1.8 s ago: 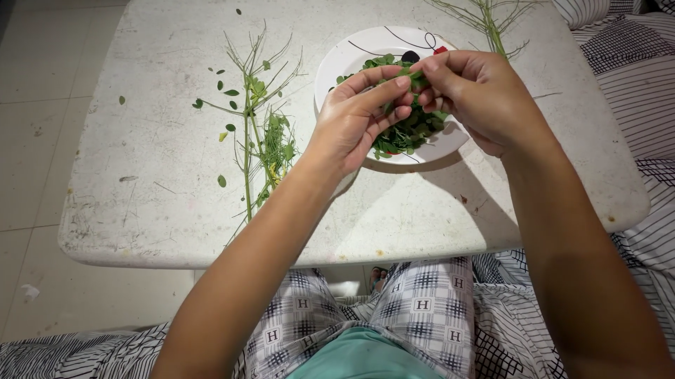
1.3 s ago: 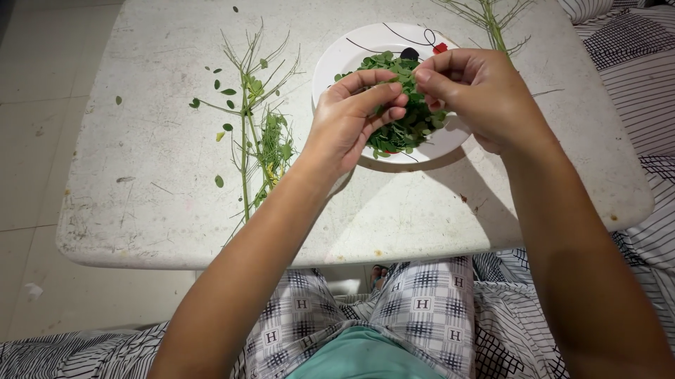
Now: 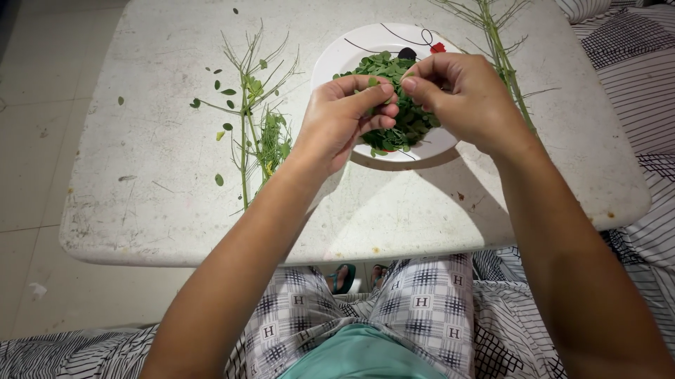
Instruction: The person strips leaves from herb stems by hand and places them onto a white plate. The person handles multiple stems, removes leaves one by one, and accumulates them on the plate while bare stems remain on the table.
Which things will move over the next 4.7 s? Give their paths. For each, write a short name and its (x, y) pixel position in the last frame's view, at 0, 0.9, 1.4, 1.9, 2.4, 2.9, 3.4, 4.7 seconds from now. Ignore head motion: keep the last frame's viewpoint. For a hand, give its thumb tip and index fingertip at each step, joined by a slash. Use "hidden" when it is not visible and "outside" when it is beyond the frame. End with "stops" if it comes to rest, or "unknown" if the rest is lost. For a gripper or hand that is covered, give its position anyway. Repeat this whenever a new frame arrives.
small leafy herb sprig: (384, 82) (370, 84) (371, 83) (342, 57) (280, 59) (360, 83) (393, 80) (402, 75)
left hand: (382, 85)/(388, 87) (378, 81)/(386, 82) (381, 82)/(389, 83) (341, 59)/(345, 56) (277, 62)/(282, 60) (348, 86)/(358, 81) (378, 79)/(389, 74) (394, 72)/(392, 74)
right hand: (407, 84)/(407, 89) (411, 75)/(411, 75) (421, 79)/(424, 80) (363, 120)/(364, 116) (310, 129)/(302, 126) (376, 93)/(375, 84) (404, 80)/(407, 75) (411, 81)/(412, 71)

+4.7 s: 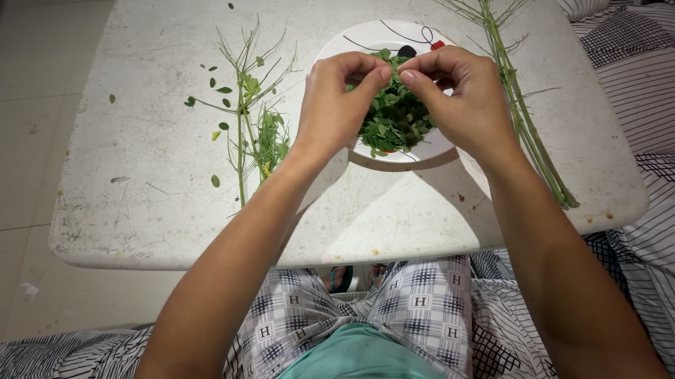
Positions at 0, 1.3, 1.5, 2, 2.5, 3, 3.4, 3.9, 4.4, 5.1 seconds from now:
small leafy herb sprig: hidden hidden hidden (369, 106) (381, 83) (387, 84) (396, 92) (386, 90) hidden hidden
left hand: (387, 69)/(385, 71) (286, 113)/(291, 101) (340, 126)/(343, 115) (364, 107)/(361, 105) (367, 76)/(369, 78) (376, 68)/(390, 67) (389, 89)/(393, 86) (380, 89)/(383, 89) (393, 89)/(389, 73) (397, 85)/(393, 85)
right hand: (404, 78)/(405, 68) (373, 97)/(360, 85) (405, 113)/(397, 102) (412, 112)/(405, 103) (399, 96)/(392, 95) (401, 90)/(402, 85) (402, 98)/(405, 89) (413, 95)/(417, 90) (416, 89)/(421, 84) (409, 84)/(413, 78)

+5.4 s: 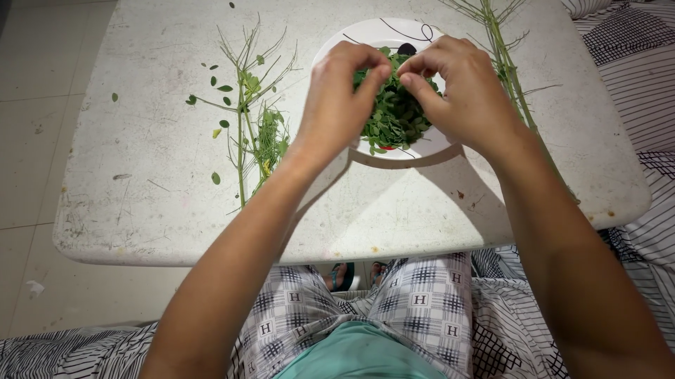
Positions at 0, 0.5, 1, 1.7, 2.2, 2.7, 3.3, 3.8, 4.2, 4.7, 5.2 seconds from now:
small leafy herb sprig: (393, 73) (287, 109) (271, 119) hidden hidden hidden hidden hidden hidden hidden hidden
small leafy herb sprig: hidden hidden hidden (363, 121) (376, 92) (387, 75) (400, 75) (402, 79) (395, 77) hidden hidden
small leafy herb sprig: hidden hidden hidden hidden hidden hidden hidden hidden hidden (364, 116) (371, 98)
left hand: (386, 67)/(388, 67) (286, 106)/(283, 108) (265, 122)/(269, 108) (354, 125)/(355, 121) (371, 87)/(370, 81) (370, 73)/(371, 68) (400, 83)/(397, 66) (393, 82)/(396, 77) (387, 75)/(390, 71) (356, 127)/(353, 118) (364, 101)/(359, 98)
right hand: (406, 81)/(406, 75) (347, 103)/(340, 96) (318, 114)/(306, 109) (403, 113)/(395, 103) (403, 89)/(388, 88) (409, 84)/(398, 82) (405, 85)/(407, 74) (411, 81)/(419, 65) (417, 79)/(422, 63) (405, 104)/(401, 96) (412, 97)/(404, 91)

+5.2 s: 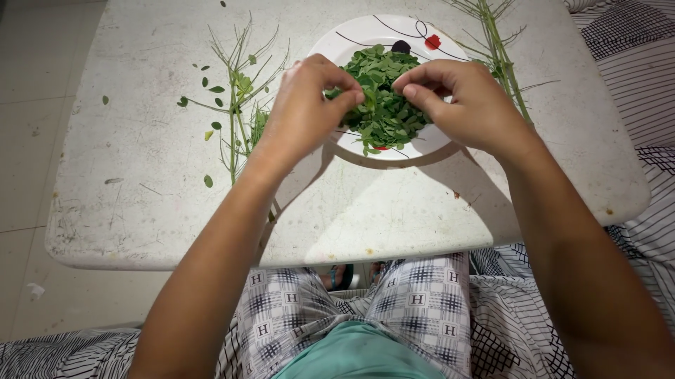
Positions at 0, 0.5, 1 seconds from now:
small leafy herb sprig: (368, 96) (378, 78) (387, 82)
left hand: (361, 99)/(356, 96) (364, 75)/(365, 69) (376, 80)/(377, 54)
right hand: (409, 94)/(401, 88) (410, 77)/(388, 83) (397, 87)/(394, 85)

